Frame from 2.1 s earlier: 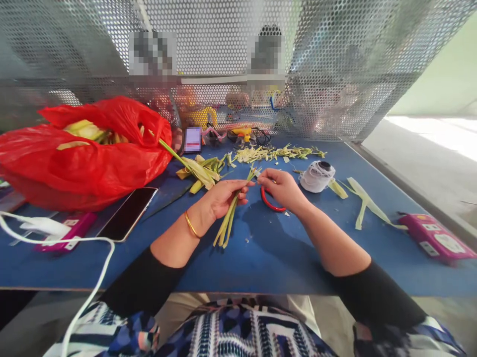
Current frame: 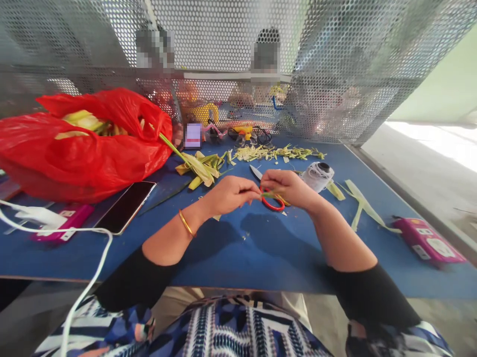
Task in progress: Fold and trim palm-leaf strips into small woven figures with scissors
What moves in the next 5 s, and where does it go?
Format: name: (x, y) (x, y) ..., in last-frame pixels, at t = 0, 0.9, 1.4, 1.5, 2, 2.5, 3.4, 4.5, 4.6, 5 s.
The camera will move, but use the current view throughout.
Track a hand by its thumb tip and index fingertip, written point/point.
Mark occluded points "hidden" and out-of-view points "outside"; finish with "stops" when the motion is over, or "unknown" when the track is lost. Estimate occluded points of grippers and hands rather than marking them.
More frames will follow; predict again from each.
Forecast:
bundle of pale green palm-leaf strips: (265, 195) (256, 199) (221, 205) (220, 207) (217, 215) (261, 181) (245, 172) (229, 206) (229, 206) (235, 208)
left hand: (257, 197)/(258, 203) (247, 197)/(249, 204) (245, 176)/(248, 177) (245, 177)/(247, 179) (239, 185)/(245, 191) (253, 188)/(255, 193) (246, 177)/(247, 180) (250, 182)/(249, 183) (250, 183)/(249, 185) (249, 190)/(248, 192)
right hand: (260, 184)/(263, 192) (255, 189)/(254, 194) (251, 185)/(253, 193) (251, 187)/(249, 196) (248, 192)/(244, 198) (254, 187)/(258, 194) (253, 183)/(256, 193) (248, 185)/(253, 191) (250, 184)/(254, 189) (257, 177)/(260, 182)

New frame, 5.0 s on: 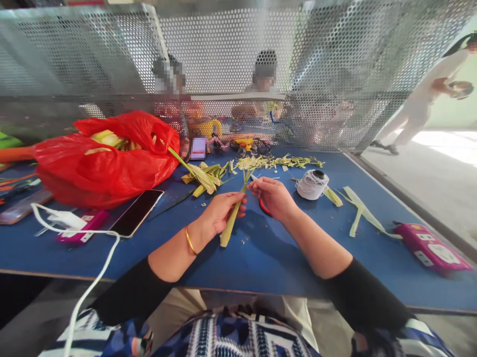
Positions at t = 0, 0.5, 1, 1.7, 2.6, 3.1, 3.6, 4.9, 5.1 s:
bundle of pale green palm-leaf strips: (234, 212) (244, 231) (238, 235) (232, 229) (231, 231) (226, 231) (227, 231) (228, 228) (229, 233)
left hand: (247, 196)/(246, 198) (231, 222)/(236, 214) (245, 208)/(249, 199) (249, 203)/(251, 204) (245, 197)/(245, 199) (247, 202)/(246, 206) (246, 205)/(247, 208) (250, 202)/(245, 199) (247, 203)/(246, 201)
right hand: (253, 183)/(256, 188) (246, 195)/(252, 195) (250, 200)/(250, 201) (250, 200)/(251, 202) (251, 207)/(253, 213) (245, 191)/(250, 196) (246, 190)/(246, 192) (252, 199)/(244, 190) (251, 201)/(243, 194)

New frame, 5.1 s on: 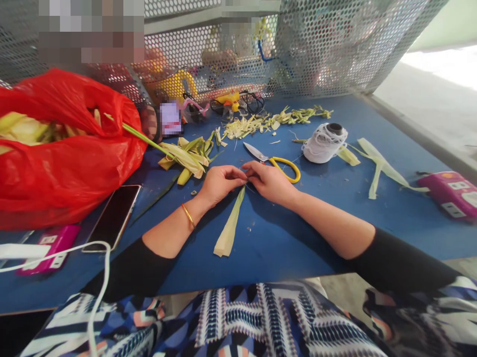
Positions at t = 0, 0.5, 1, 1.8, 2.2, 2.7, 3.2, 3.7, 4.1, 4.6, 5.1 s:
bundle of pale green palm-leaf strips: (232, 220) (230, 219) (228, 216) (230, 208) (228, 208) (229, 210) (229, 212) (228, 215) (227, 216) (226, 224) (225, 228)
left hand: (247, 182)/(245, 180) (239, 177)/(243, 177) (244, 174)/(243, 177) (233, 171)/(233, 175) (236, 165)/(233, 170) (239, 167)/(236, 171) (239, 168)/(237, 172) (240, 169)/(238, 174) (243, 171)/(237, 176) (248, 172)/(243, 181) (254, 187)/(253, 193)
right hand: (251, 178)/(240, 171) (248, 179)/(244, 172) (246, 178)/(244, 170) (257, 187)/(252, 182) (257, 186)/(253, 188) (247, 176)/(252, 185) (241, 181)/(239, 170) (245, 164)/(252, 175) (240, 171)/(252, 183) (242, 172)/(250, 184) (242, 169)/(247, 179)

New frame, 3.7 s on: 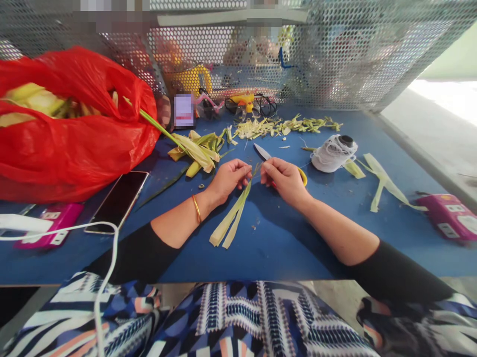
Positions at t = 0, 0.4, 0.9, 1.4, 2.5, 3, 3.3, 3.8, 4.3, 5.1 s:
bundle of pale green palm-leaf strips: (236, 211) (234, 212) (232, 219) (232, 224) (234, 218) (234, 217) (232, 219) (234, 216) (232, 205) (232, 206)
left hand: (251, 168)/(249, 172) (253, 170)/(248, 174) (259, 172)/(253, 180) (263, 187)/(262, 193) (258, 181)/(254, 178) (256, 183)/(255, 181) (248, 180)/(253, 182) (253, 176)/(252, 178) (244, 167)/(242, 170) (242, 165)/(240, 166)
right hand: (260, 163)/(263, 175) (253, 169)/(262, 183) (255, 171)/(260, 183) (255, 168)/(258, 178) (254, 188)/(260, 190) (259, 183)/(253, 175) (258, 184)/(252, 176) (254, 181)/(252, 182) (258, 182)/(261, 185) (257, 179)/(257, 180)

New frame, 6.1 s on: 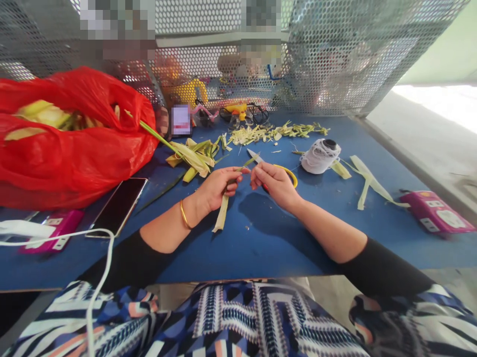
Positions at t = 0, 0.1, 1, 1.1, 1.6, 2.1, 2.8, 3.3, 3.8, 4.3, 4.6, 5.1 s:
bundle of pale green palm-leaf strips: (224, 206) (224, 205) (212, 192) (208, 190) (205, 191) (206, 191) (208, 195) (207, 192) (220, 206) (219, 194) (226, 190) (237, 196)
scissors with red and yellow handles: (267, 167) (267, 167) (269, 171) (270, 170) (267, 183) (261, 191) (260, 191) (264, 181) (266, 190) stops
left hand: (244, 177)/(248, 174) (244, 173)/(246, 172) (231, 159)/(223, 162) (226, 159)/(219, 160) (218, 157)/(215, 157) (217, 158)/(217, 157) (222, 162)/(219, 164) (224, 160)/(214, 163) (240, 172)/(232, 176) (228, 158)/(229, 167) (225, 165)/(228, 165) (228, 163)/(231, 163)
right hand: (252, 166)/(253, 182) (249, 171)/(250, 184) (276, 183)/(274, 169) (273, 179)/(271, 163) (270, 155)/(248, 190) (265, 160)/(235, 193) (259, 165)/(234, 195) (247, 177)/(252, 186) (240, 179)/(242, 178) (248, 139)/(251, 143) (261, 135)/(256, 135) (232, 188)/(229, 196)

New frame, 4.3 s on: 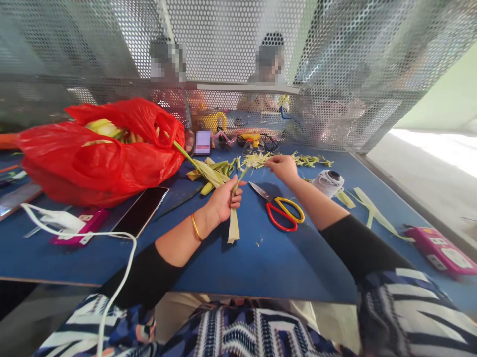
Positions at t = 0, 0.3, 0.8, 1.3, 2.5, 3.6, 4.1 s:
bundle of pale green palm-leaf strips: (234, 208) (240, 206) (251, 212) (283, 168) (258, 194) (250, 213) (252, 211)
left hand: (245, 178)/(245, 185) (241, 183)/(245, 183) (245, 181)/(249, 182) (265, 199)/(271, 200) (266, 221)/(278, 217) (249, 197)/(257, 195) (246, 195)/(256, 185)
right hand: (262, 163)/(264, 167) (274, 162)/(269, 161) (249, 203)/(244, 211) (271, 183)/(275, 189) (267, 185)/(270, 187) (254, 212)/(249, 217) (256, 210)/(255, 216)

